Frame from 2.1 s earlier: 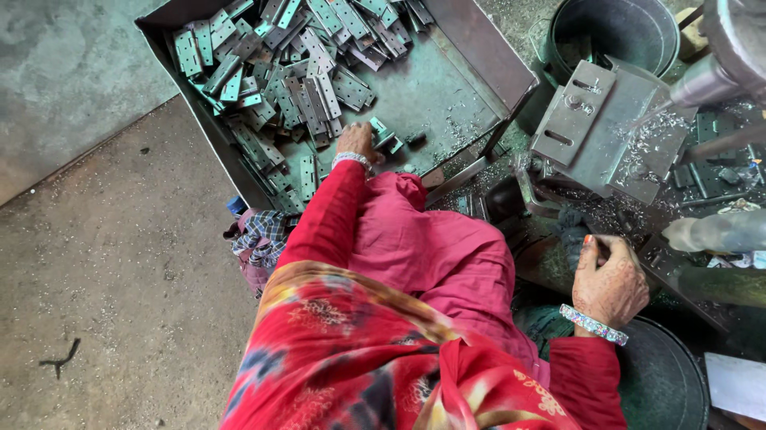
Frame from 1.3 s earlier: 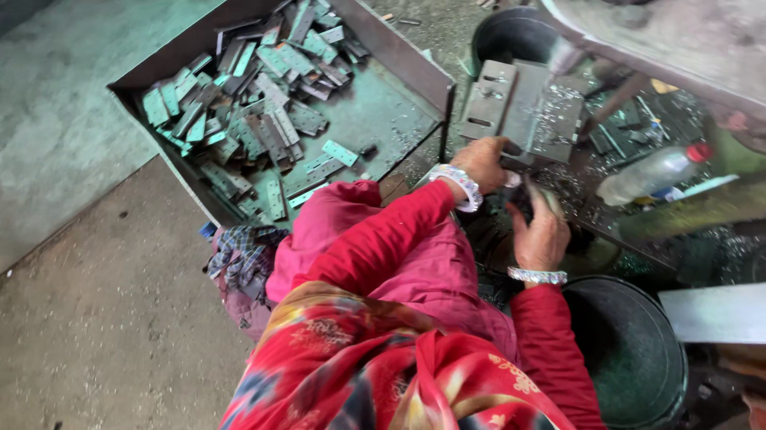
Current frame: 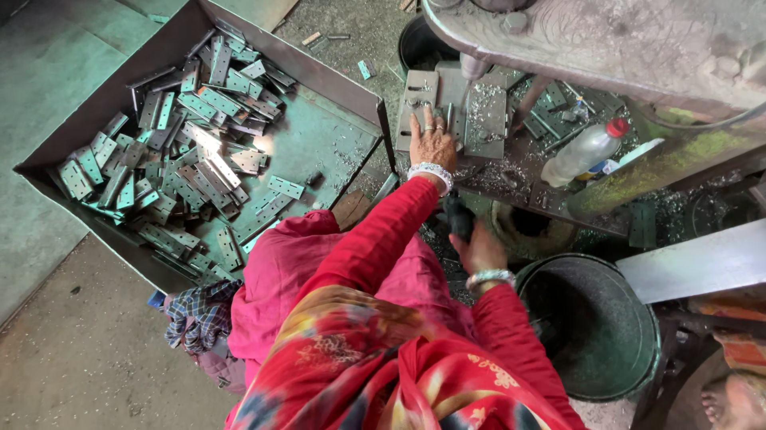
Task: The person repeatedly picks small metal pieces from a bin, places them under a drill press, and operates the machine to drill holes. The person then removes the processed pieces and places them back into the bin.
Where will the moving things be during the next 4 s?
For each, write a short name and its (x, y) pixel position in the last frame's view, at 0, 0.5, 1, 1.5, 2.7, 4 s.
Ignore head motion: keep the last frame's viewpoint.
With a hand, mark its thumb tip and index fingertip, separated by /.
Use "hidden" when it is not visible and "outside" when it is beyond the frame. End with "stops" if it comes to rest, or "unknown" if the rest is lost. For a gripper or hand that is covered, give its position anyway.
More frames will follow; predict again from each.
steel hinge: (449, 119) (449, 109) (449, 100) (462, 94) (455, 143) (449, 120)
lever handle wrapped in dark cloth: (458, 219) (459, 232) (455, 226) (463, 228) (479, 208) (457, 219)
left hand: (452, 146)/(445, 133) (455, 141)/(449, 125) (453, 138)/(449, 120) (452, 127)/(451, 114) (444, 170)/(449, 153) (451, 154)/(445, 143)
right hand: (452, 237)/(474, 227) (451, 246)/(473, 243) (453, 244)/(475, 243) (450, 247)/(469, 251) (471, 206)/(482, 199) (456, 241)/(474, 241)

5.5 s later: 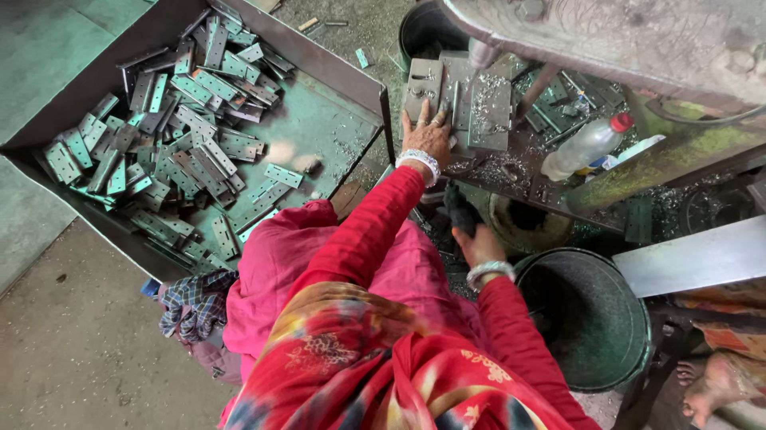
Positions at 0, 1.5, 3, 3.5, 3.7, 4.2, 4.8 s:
steel hinge: (455, 103) (454, 80) stops
steel hinge: (284, 174) (259, 162) (488, 170) (491, 188) (489, 191) (461, 135) (453, 117)
lever handle wrapped in dark cloth: (461, 211) (457, 187) (494, 186) (487, 189) (485, 190) (479, 192) (457, 216)
left hand: (453, 140)/(449, 126) (322, 146)/(322, 141) (482, 171)/(475, 154) (479, 174)/(468, 175) (475, 161)/(468, 159) (453, 152)/(443, 144) (451, 153)/(441, 144)
right hand: (452, 230)/(474, 235) (459, 203)/(478, 194) (474, 187)/(499, 167) (491, 191)/(496, 169) (495, 185)/(506, 166) (468, 200)/(488, 181) (453, 240)/(471, 237)

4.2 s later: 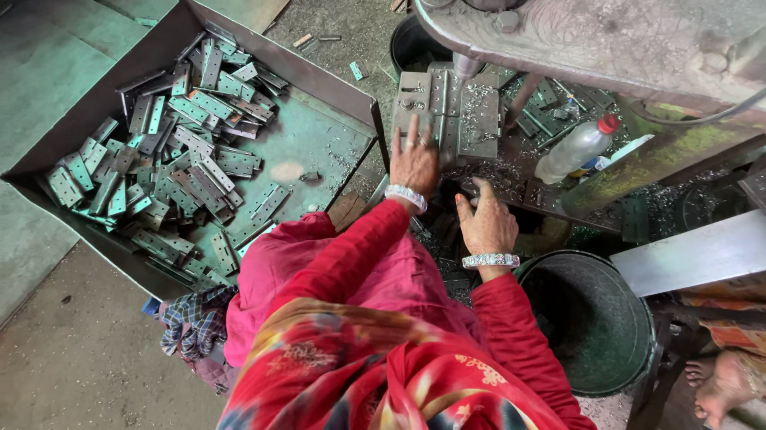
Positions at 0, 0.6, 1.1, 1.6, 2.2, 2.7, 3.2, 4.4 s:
steel hinge: (442, 135) (437, 117) (440, 126) (445, 113) (447, 96) (451, 88) (441, 150) (444, 114)
lever handle wrapped in dark cloth: (468, 191) (451, 217) (455, 218) (460, 215) (451, 222) (457, 224) (459, 201) (457, 213)
left hand: (442, 154)/(433, 147) (441, 156)/(431, 147) (440, 162)/(432, 148) (449, 152)/(438, 144) (446, 130)/(442, 120) (443, 117)/(444, 107) (424, 165)/(430, 153) (441, 154)/(436, 143)
right hand: (457, 199)/(476, 180) (448, 240)/(466, 237) (451, 238)/(469, 238) (453, 242)/(473, 239) (450, 242)/(472, 238) (448, 246)/(469, 246) (456, 200)/(469, 194) (452, 235)/(472, 233)

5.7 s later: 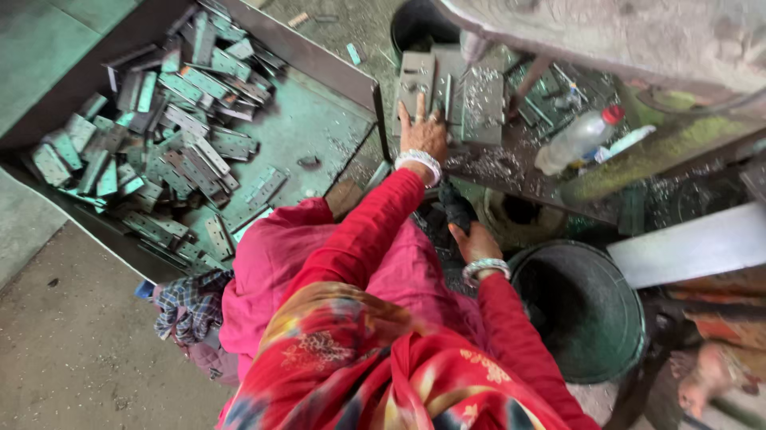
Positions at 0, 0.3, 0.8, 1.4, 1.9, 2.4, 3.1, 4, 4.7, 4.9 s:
steel hinge: (448, 97) (454, 98) (453, 99) (447, 77) (446, 65) stops
steel hinge: (266, 188) (266, 188) (266, 188) (266, 188) (266, 188) (271, 169) (278, 172) (451, 131) (453, 91) (452, 91)
lever handle wrapped in dark cloth: (456, 208) (460, 213) (458, 215) (457, 204) (459, 203) (447, 172) (450, 170) (465, 188) (459, 193) (453, 211)
left hand: (444, 140)/(442, 121) (445, 139)/(443, 124) (448, 137)/(446, 114) (438, 121)/(438, 116) (383, 123)/(376, 110) (267, 171)/(258, 165) (283, 174)/(266, 171) (449, 157)/(441, 146) (445, 128)/(441, 115) (448, 129)/(445, 112)
right hand: (452, 226)/(471, 231) (447, 231)/(472, 230) (447, 233)/(466, 239) (454, 228)/(470, 232) (468, 212)/(485, 205) (456, 155)/(469, 154) (461, 160)/(472, 160) (455, 186)/(467, 183) (455, 220)/(475, 222) (448, 234)/(470, 230)

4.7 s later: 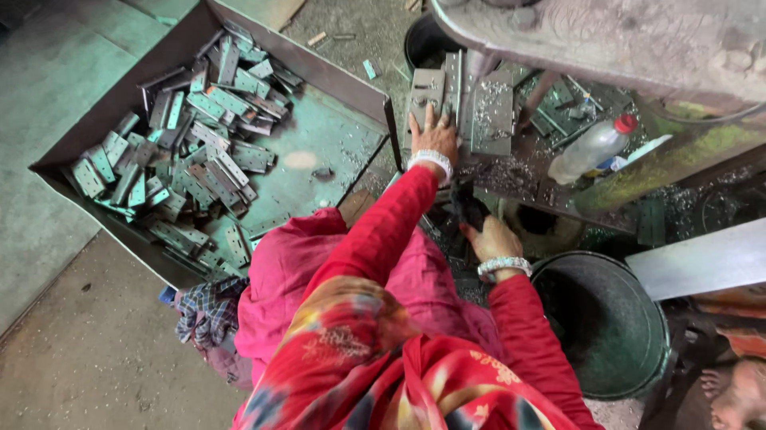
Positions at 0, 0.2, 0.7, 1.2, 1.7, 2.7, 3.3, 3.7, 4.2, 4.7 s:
steel hinge: (458, 112) (457, 112) (461, 105) (457, 92) (456, 110) (457, 117) (453, 134) (455, 136) (459, 122) (462, 118)
lever handle wrapped in dark cloth: (468, 210) (463, 227) (469, 232) (465, 227) (485, 204) (484, 201) (470, 211) (465, 229) (469, 223) (472, 216)
left hand: (454, 147)/(451, 134) (457, 148)/(454, 132) (457, 141)/(454, 121) (459, 125)/(457, 110) (454, 150)/(446, 123) (461, 143)/(463, 133) (458, 153)/(448, 146) (452, 162)/(446, 156) (456, 158)/(451, 144) (460, 160)/(452, 144)
right hand: (465, 237)/(484, 239) (458, 250)/(479, 247) (459, 250)/(477, 252) (457, 244)/(485, 241) (474, 201)/(493, 187) (474, 200)/(491, 188) (466, 220)/(487, 205) (462, 245)/(482, 248) (463, 243)/(483, 244) (465, 237)/(488, 238)

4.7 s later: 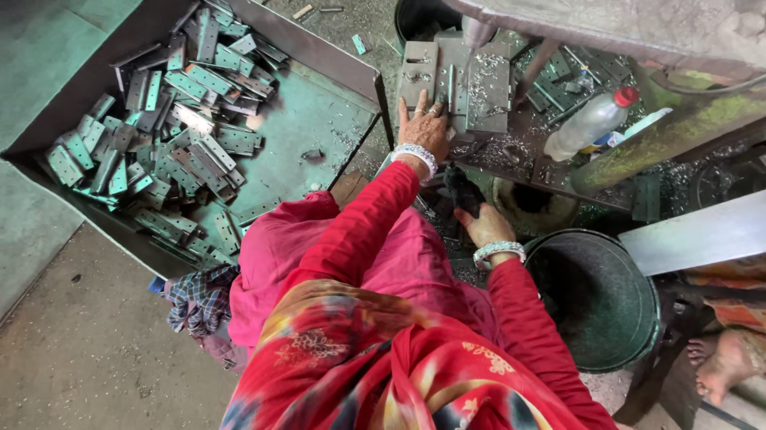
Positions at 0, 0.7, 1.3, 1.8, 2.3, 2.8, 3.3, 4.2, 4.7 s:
steel hinge: (451, 88) (456, 88) (448, 86) (445, 67) stops
folded steel hinge: (227, 232) (227, 232) (227, 232) (227, 232) (227, 232) (227, 198) (276, 171) stops
steel hinge: hidden hidden hidden hidden hidden (204, 151) (212, 145) (279, 168) (444, 117)
lever handle wrapped in dark cloth: (463, 192) (463, 204) (460, 199) (459, 194) (453, 189) (447, 173) (458, 170) (458, 177) (461, 193)
left hand: (450, 133)/(442, 117) (450, 122)/(445, 105) (448, 122)/(442, 101) (441, 108)/(439, 95) (375, 136)/(369, 120) (257, 212)/(251, 209) (249, 159)/(204, 149) (278, 162)/(283, 163) (447, 157)/(445, 147)
right hand: (457, 214)/(479, 214) (450, 224)/(471, 223) (455, 218)/(474, 222) (456, 220)/(475, 222) (461, 199)/(475, 190) (468, 177)/(474, 174) (476, 173)/(484, 174) (468, 180)/(478, 179) (454, 210)/(479, 190)

